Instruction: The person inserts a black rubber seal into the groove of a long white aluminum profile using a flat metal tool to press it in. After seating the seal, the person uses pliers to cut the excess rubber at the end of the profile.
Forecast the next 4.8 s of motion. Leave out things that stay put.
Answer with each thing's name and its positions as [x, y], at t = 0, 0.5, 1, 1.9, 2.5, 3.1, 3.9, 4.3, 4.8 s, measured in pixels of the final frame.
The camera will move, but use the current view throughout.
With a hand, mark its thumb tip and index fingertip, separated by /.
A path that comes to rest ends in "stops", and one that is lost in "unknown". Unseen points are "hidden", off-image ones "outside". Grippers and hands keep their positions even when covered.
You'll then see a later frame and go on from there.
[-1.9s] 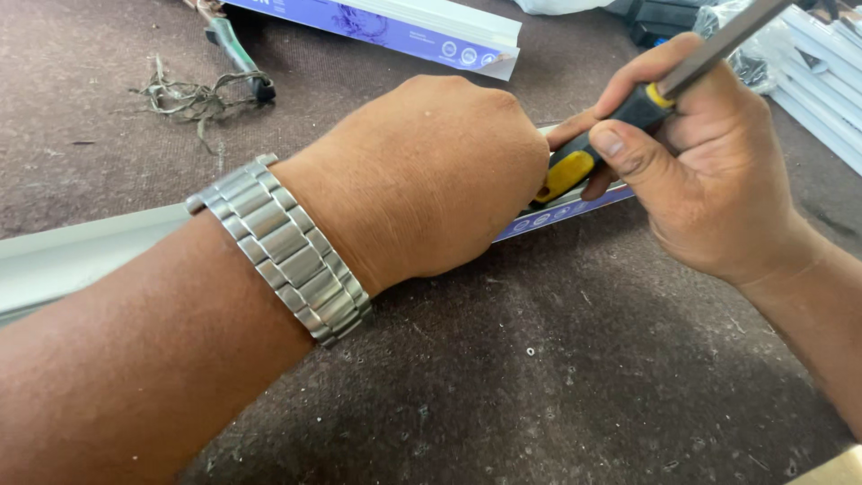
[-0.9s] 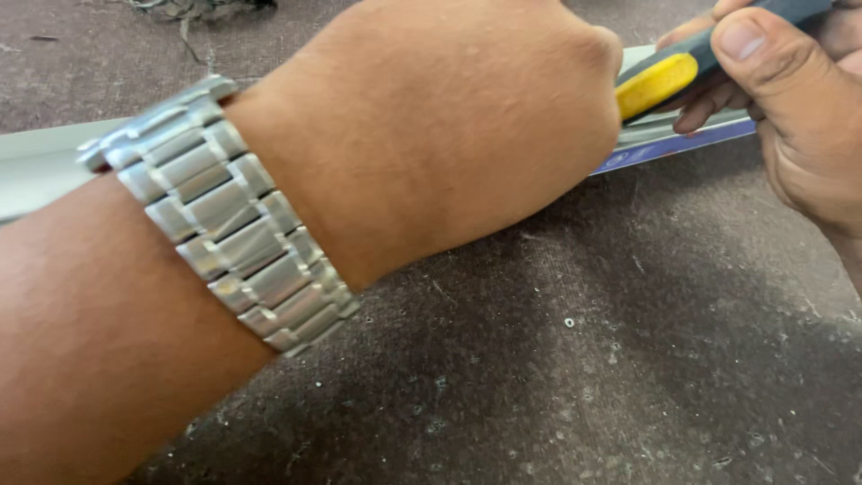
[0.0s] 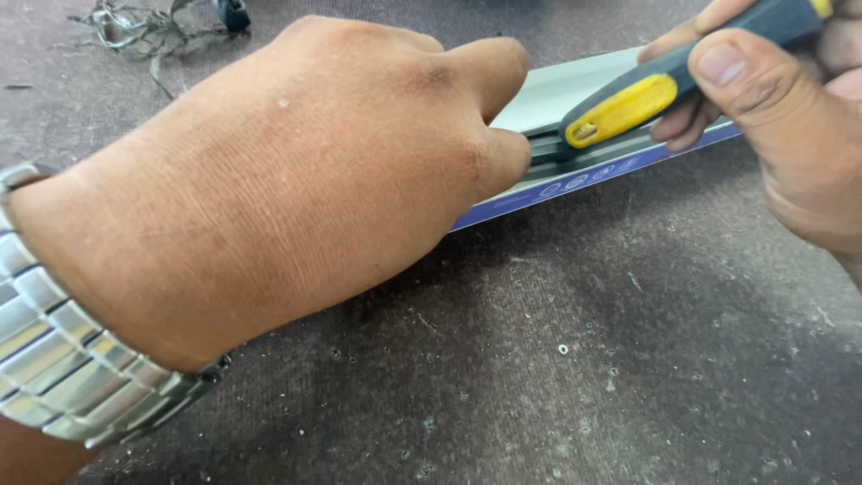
flat metal file with black and yellow handle: [795, 16] outside outside outside outside outside [710, 4] outside [714, 56]
long black rubber seal strip: [539, 148] [502, 152] [498, 157] [477, 171] [455, 162] [471, 161] [460, 173] [460, 156] [439, 148]
left hand: [435, 185]/[466, 144] [414, 179]/[416, 158] [407, 182]/[425, 147] [434, 194]/[409, 171] [427, 167]/[407, 165] [450, 160]/[444, 160] [411, 174]/[404, 150] [390, 166]/[392, 158] [417, 144]/[409, 135]
right hand: [718, 51]/[681, 51] outside [638, 28]/[622, 16] [600, 79]/[596, 53] [624, 28]/[579, 52] [609, 83]/[615, 64] [613, 78]/[593, 88] [644, 7]/[614, 42] [572, 103]/[572, 93]

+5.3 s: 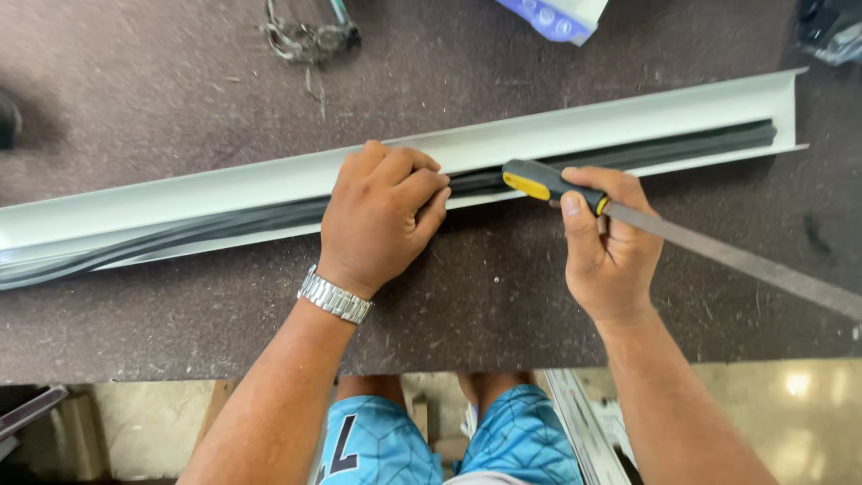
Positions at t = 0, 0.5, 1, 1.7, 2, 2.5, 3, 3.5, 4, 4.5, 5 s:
flat metal file with black and yellow handle: [673, 233] [702, 301] [614, 259] [638, 250] [647, 254] [629, 284] [670, 311] [614, 275] [634, 200] [589, 220] [589, 220]
long black rubber seal strip: [384, 197] [383, 189] [372, 182] [376, 181] [379, 184] [382, 180] [387, 182] [378, 190] [218, 204] [153, 218] [184, 215]
left hand: [446, 190]/[441, 185] [439, 188]/[432, 179] [434, 173]/[421, 154] [443, 167]/[439, 152] [444, 170]/[445, 151] [449, 171]/[441, 156] [442, 173]/[441, 160] [440, 174]/[443, 161] [281, 213]/[272, 180] [217, 225]/[213, 201] [202, 227]/[204, 197]
right hand: [578, 197]/[581, 183] [560, 196]/[568, 178] [519, 171]/[528, 162] [510, 175]/[522, 156] [532, 182]/[542, 167] [545, 169]/[553, 154] [508, 177]/[516, 155] [505, 190]/[511, 169] [576, 229]/[577, 234] [482, 421]/[498, 408] outside

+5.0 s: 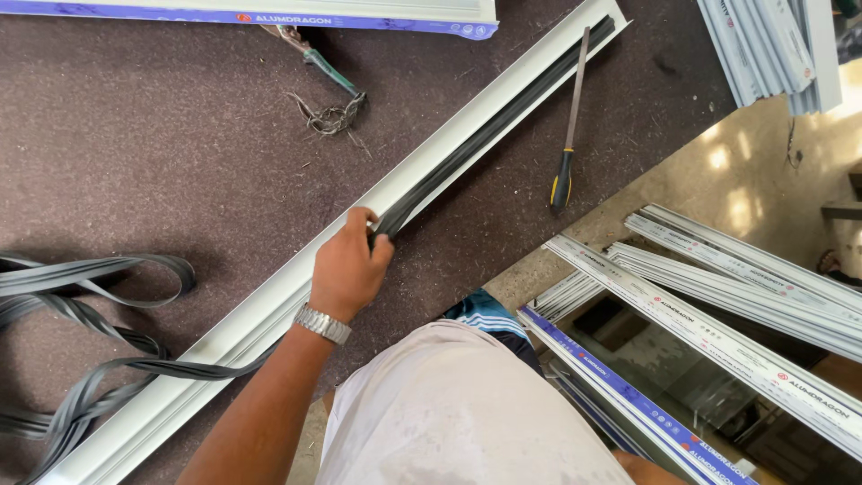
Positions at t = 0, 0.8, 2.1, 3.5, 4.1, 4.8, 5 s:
flat metal file with black and yellow handle: [572, 121] [572, 121] [572, 121] [624, 152] [619, 148] [618, 130] [610, 142]
long black rubber seal strip: [370, 238] [461, 159] [442, 175] [419, 190] stops
left hand: [386, 239]/[373, 223] [472, 158]/[473, 149] [470, 154]/[449, 168] [445, 165]/[431, 175] [443, 164]/[431, 169] stops
right hand: [584, 410]/[579, 403] [565, 448]/[560, 441] [597, 293]/[596, 280] [554, 123]/[557, 113] [572, 110]/[572, 104] [563, 104]/[561, 98] [561, 110]/[559, 105]

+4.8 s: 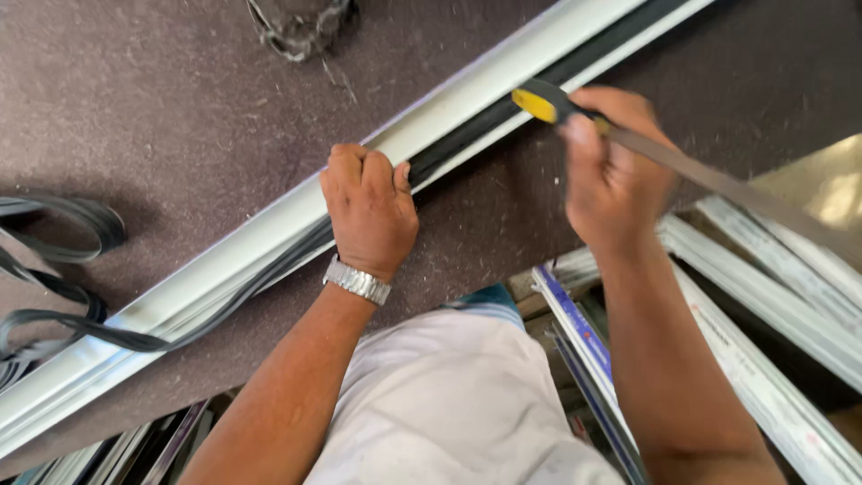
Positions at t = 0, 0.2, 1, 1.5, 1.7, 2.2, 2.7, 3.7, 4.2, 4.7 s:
flat metal file with black and yellow handle: [680, 163] [663, 174] [659, 215] [706, 254] [677, 223] [677, 148] [670, 155] [802, 128] [626, 86] [537, 125]
right hand: [594, 125]/[595, 110] [591, 127]/[592, 114] [567, 140]/[564, 118] [555, 151]/[558, 130] [545, 143]/[544, 125] [577, 119]/[578, 100] [587, 105]/[593, 89] [653, 69]/[651, 52] [581, 137]/[569, 90] [553, 148]/[519, 81]

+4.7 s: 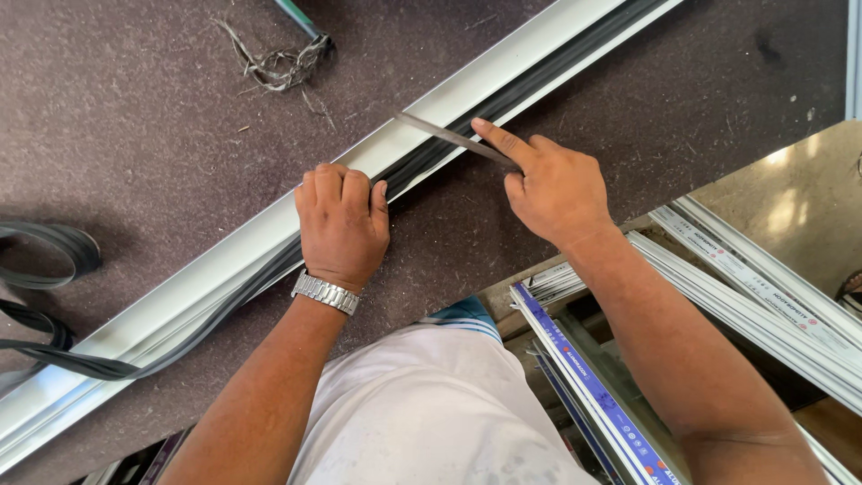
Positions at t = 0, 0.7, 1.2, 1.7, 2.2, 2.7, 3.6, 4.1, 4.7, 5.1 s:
flat metal file with black and yellow handle: [498, 158] [534, 109] [627, 131] [624, 135] [626, 133] [624, 133] [706, 158] [624, 184] [619, 183] [633, 223]
long black rubber seal strip: [342, 218] [342, 221] [441, 152] [452, 149] [449, 147] [455, 146] [425, 165] [404, 172] [401, 185] [406, 176]
left hand: [384, 186]/[365, 189] [387, 189]/[371, 179] [485, 139]/[474, 131] [488, 133]/[486, 128] [487, 133]/[481, 132] [483, 130]/[474, 112] [481, 144]/[464, 110] [466, 138]/[454, 86] [463, 141]/[460, 86] [458, 148]/[458, 90]
right hand: [513, 177]/[479, 120] [551, 158]/[547, 109] [607, 167]/[619, 153] [602, 171]/[613, 157] [603, 171]/[615, 157] [602, 173]/[614, 162] [636, 162]/[654, 158] [539, 147]/[556, 137] [540, 143]/[553, 128] [546, 155]/[556, 142]

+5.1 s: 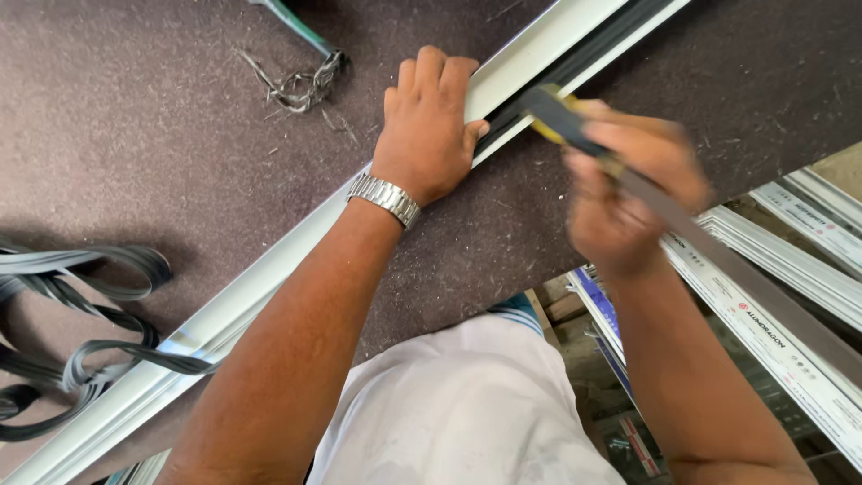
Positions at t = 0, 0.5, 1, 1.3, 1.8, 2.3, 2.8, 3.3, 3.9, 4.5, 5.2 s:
flat metal file with black and yellow handle: [680, 222] [705, 224] [738, 146] [674, 133] [700, 184] [597, 250] [605, 250] [568, 257] [580, 265] [589, 174] [549, 213]
long black rubber seal strip: [424, 175] [421, 172] [419, 189] [430, 175] [356, 226] [334, 240] [337, 239] [336, 240] [333, 229] [333, 231] [297, 275]
left hand: [479, 137]/[471, 74] [479, 135]/[471, 70] [483, 137]/[467, 77] [495, 132]/[455, 83] [417, 187]/[383, 134] [387, 196]/[353, 157] [387, 194]/[350, 153] [385, 189]/[352, 146] [383, 187]/[350, 146] [383, 189]/[351, 148] [339, 247]/[317, 231]
right hand: [567, 146]/[576, 130] [558, 132]/[579, 111] [606, 131]/[616, 122] [620, 181]/[617, 177] [605, 191]/[614, 176] [483, 182]/[488, 167] [463, 176]/[459, 161] [449, 177]/[447, 164] [442, 168]/[439, 153] [476, 139]/[474, 123] [476, 154]/[479, 129]

